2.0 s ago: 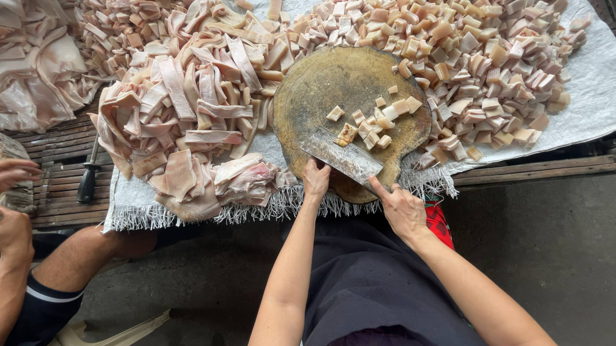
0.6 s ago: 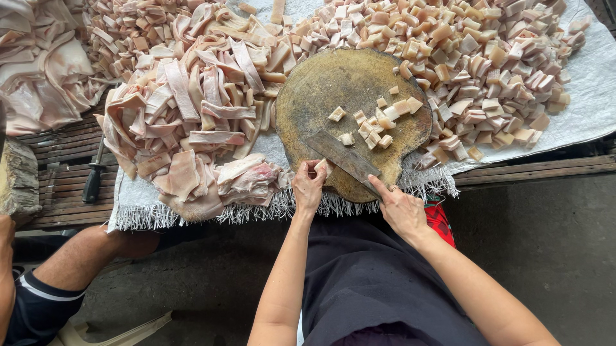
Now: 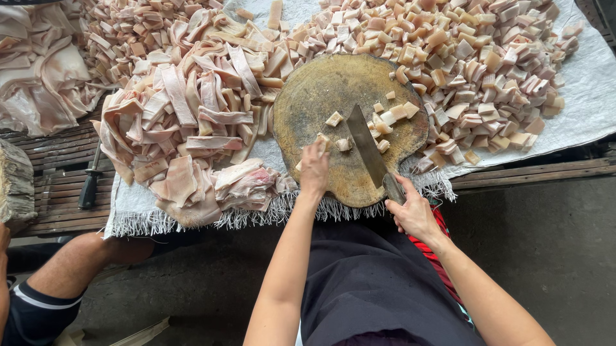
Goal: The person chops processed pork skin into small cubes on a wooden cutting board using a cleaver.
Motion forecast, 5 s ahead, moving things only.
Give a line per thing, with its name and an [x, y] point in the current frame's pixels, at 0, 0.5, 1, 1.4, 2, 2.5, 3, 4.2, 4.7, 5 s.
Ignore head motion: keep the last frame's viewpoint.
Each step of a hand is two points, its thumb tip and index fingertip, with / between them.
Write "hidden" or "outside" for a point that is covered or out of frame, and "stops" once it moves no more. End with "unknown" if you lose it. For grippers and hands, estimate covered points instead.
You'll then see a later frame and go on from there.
steel cleaver: [369, 152] [355, 163] [329, 145] [356, 151] [356, 152] [367, 148] [362, 145] [346, 144] [338, 145] [342, 136]
short pork skin strip: [314, 150] [313, 155] [307, 165] [313, 152] [313, 152] [313, 152] [328, 150] stops
left hand: [328, 156]/[323, 146] [334, 142]/[333, 135] [302, 142]/[310, 144] [280, 170]/[280, 165] [271, 156]/[270, 146] [291, 148]/[286, 145] [323, 161]/[319, 148] [325, 153]/[317, 147] [328, 149]/[322, 146] [327, 149]/[322, 145]
right hand: [387, 203]/[394, 175] [374, 212]/[379, 184] [352, 197]/[355, 169] [372, 193]/[378, 164] [378, 199]/[381, 171] [383, 197]/[393, 177] [378, 189]/[385, 158] [369, 186]/[368, 157] [357, 185]/[355, 155] [363, 183]/[364, 154]

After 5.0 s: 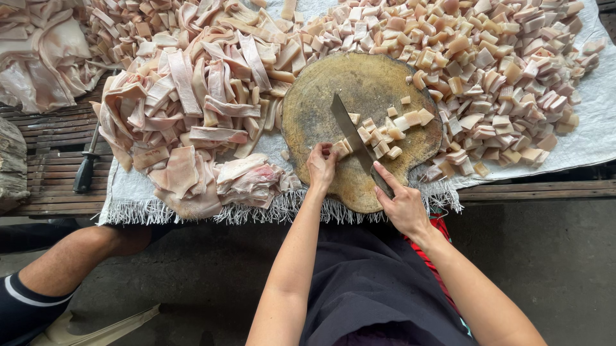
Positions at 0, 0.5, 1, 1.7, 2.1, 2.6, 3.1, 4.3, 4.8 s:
steel cleaver: [355, 140] [346, 151] [434, 127] [455, 70] [469, 17] [451, 63] [427, 83] [385, 100] [388, 99]
handful of pork skin cubes: [389, 132] [389, 132] [390, 128] [440, 37] outside hidden hidden hidden hidden
pink-streaked pork skin strip: hidden hidden hidden hidden hidden hidden hidden [228, 101] [321, 92]
curled pork skin strip: hidden hidden hidden hidden hidden hidden hidden [215, 91] [286, 94]
thick cream pork skin strip: hidden hidden hidden hidden hidden hidden hidden [238, 91] [341, 112]
left hand: [336, 151]/[330, 146] [338, 151]/[333, 148] [384, 163]/[350, 127] [408, 81]/[418, 43] [427, 3]/outside [379, 91]/[374, 82] [365, 59]/[365, 56] [240, 107]/[227, 97] [339, 120]/[312, 88]
right hand: [374, 190]/[377, 161] [363, 196]/[363, 165] [430, 183]/[447, 153] [440, 121]/[463, 95] [455, 74]/[478, 49] [447, 120]/[466, 95] [432, 138]/[445, 111] [394, 148]/[406, 121] [397, 148]/[410, 120]

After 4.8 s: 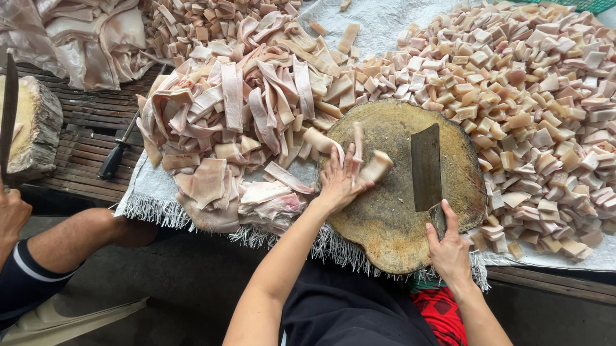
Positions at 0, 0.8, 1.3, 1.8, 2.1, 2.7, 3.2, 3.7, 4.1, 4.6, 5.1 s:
steel cleaver: [427, 174] [426, 174] [429, 176] [433, 190] [467, 200] [484, 220] [475, 205] [464, 203] [478, 184] [459, 198] [493, 165]
pale pink pork skin strip: [348, 168] [353, 196] [353, 196] [359, 182] [329, 153] [429, 191] [425, 197] [418, 195] stops
long tan pork skin strip: hidden [291, 132] [285, 150] [390, 160] [380, 156] stops
pink-streaked pork skin strip: [357, 146] [369, 160] [369, 160] [370, 168] [362, 171] stops
curled pork skin strip: [322, 144] [333, 155] stops
thick cream pork skin strip: [373, 169] [373, 182] [373, 182] [385, 198] hidden hidden hidden hidden hidden hidden hidden
left hand: [371, 181]/[350, 143] [295, 147]/[282, 123] [292, 138]/[288, 130] [386, 215]/[377, 175] [341, 169]/[326, 151] [430, 214]/[442, 185] [419, 199]/[411, 195] [412, 192]/[413, 187] [408, 194]/[408, 188] stops
right hand: [427, 227]/[446, 201] [428, 228]/[445, 203] [431, 231]/[450, 206] [437, 243]/[453, 214] [466, 256]/[485, 228] [477, 281]/[503, 248] [469, 277]/[489, 248] [464, 259]/[482, 226] [471, 237]/[495, 209] [458, 252]/[473, 222] [480, 247]/[506, 224]

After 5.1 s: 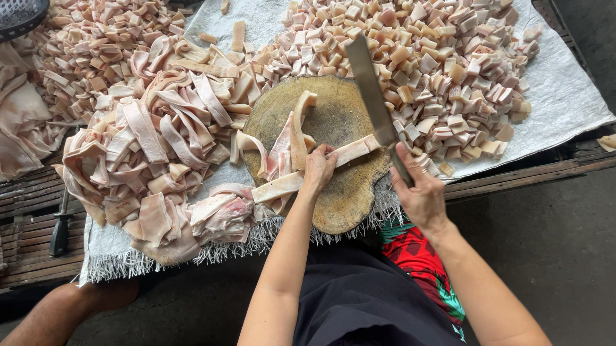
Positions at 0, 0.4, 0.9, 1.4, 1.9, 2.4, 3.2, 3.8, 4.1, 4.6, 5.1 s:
steel cleaver: [372, 99] [378, 128] [368, 137] [371, 93] [367, 125] [356, 133] [426, 132] [451, 112] [391, 145] [399, 147] [373, 108]
long tan pork skin strip: [298, 130] [298, 130] [298, 130] [298, 130] [298, 130] [298, 130] [298, 130] [305, 124] [294, 123] [332, 138] [342, 153]
small clump of pork skin cubes: hidden hidden hidden hidden hidden [380, 137] [396, 130] hidden hidden hidden hidden
left hand: [335, 153]/[332, 150] [330, 150]/[328, 148] [343, 147]/[338, 143] [348, 147]/[344, 145] [344, 146]/[344, 144] [346, 151]/[341, 143] [393, 146]/[372, 118] [321, 114]/[305, 96] [301, 141]/[289, 129] [324, 150]/[324, 154] [326, 155]/[324, 161]
right hand: [391, 173]/[402, 145] [396, 179]/[403, 152] [384, 185]/[383, 157] [392, 170]/[401, 143] [388, 179]/[391, 150] [380, 183]/[381, 157] [421, 183]/[437, 160] [443, 171]/[463, 146] [406, 200]/[408, 176] [409, 199]/[419, 170] [392, 180]/[400, 154]

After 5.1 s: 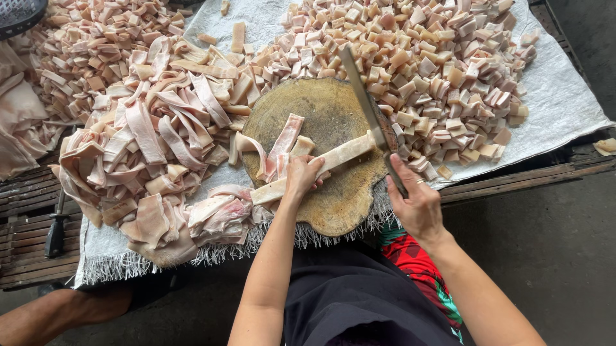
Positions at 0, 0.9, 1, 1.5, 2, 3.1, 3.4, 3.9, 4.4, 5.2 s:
steel cleaver: [369, 111] [359, 138] [360, 133] [353, 137] [349, 136] [364, 126] [351, 126] [347, 115] [351, 133] [394, 150]
long tan pork skin strip: [339, 156] [339, 152] [335, 152] [337, 149] [338, 146] [343, 146] [349, 146] [343, 149] [340, 150] hidden
flat cream pork skin strip: [276, 190] [276, 190] [276, 190] [276, 190] [276, 190] [276, 190] [276, 190] [276, 190] [276, 190] [319, 172]
left hand: [322, 157]/[321, 163] [323, 152]/[321, 155] [322, 153]/[319, 156] [328, 148]/[324, 150] [335, 145]/[327, 148] [334, 148]/[330, 145] [340, 148]/[335, 145] [337, 148]/[335, 144] [326, 150]/[326, 142] [324, 190]/[304, 179]
right hand: [387, 182]/[395, 156] [377, 185]/[378, 157] [383, 182]/[386, 156] [374, 184]/[374, 156] [369, 180]/[367, 153] [386, 177]/[390, 151] [372, 181]/[375, 155] [374, 180]/[378, 153] [376, 187]/[379, 161] [402, 182]/[403, 159]

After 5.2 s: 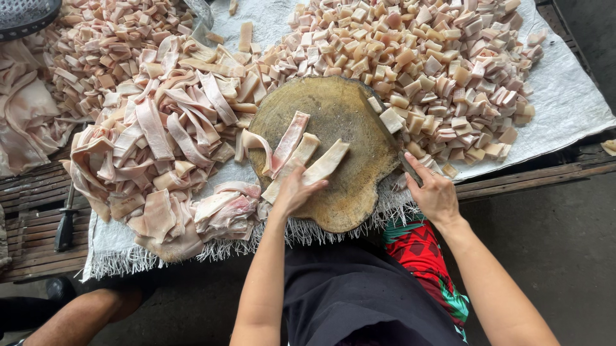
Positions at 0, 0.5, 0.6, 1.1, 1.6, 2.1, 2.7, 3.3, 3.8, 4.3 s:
steel cleaver: [398, 144] [404, 123] [403, 123] [382, 105] [378, 113] [364, 128] [357, 129] [352, 134] [347, 143] [335, 123]
flat cream pork skin strip: [323, 164] [346, 154] [347, 153] [346, 151] [339, 152] [335, 156] [333, 156] [334, 158] [336, 156] [338, 154]
left hand: [328, 184]/[309, 172] [332, 167]/[321, 158] [324, 163]/[318, 157] [317, 155]/[311, 153] [313, 158]/[308, 157] [313, 158]/[309, 157] [316, 159]/[312, 158] [321, 158]/[316, 156] [323, 156]/[317, 155] [327, 157]/[323, 155]
right hand: [406, 176]/[407, 153] [409, 179]/[422, 143] [411, 182]/[425, 148] [401, 178]/[411, 150] [400, 169]/[405, 139] [388, 179]/[392, 153] [383, 179]/[385, 152] [379, 184]/[381, 158] [368, 191]/[370, 166] [363, 185]/[366, 158]

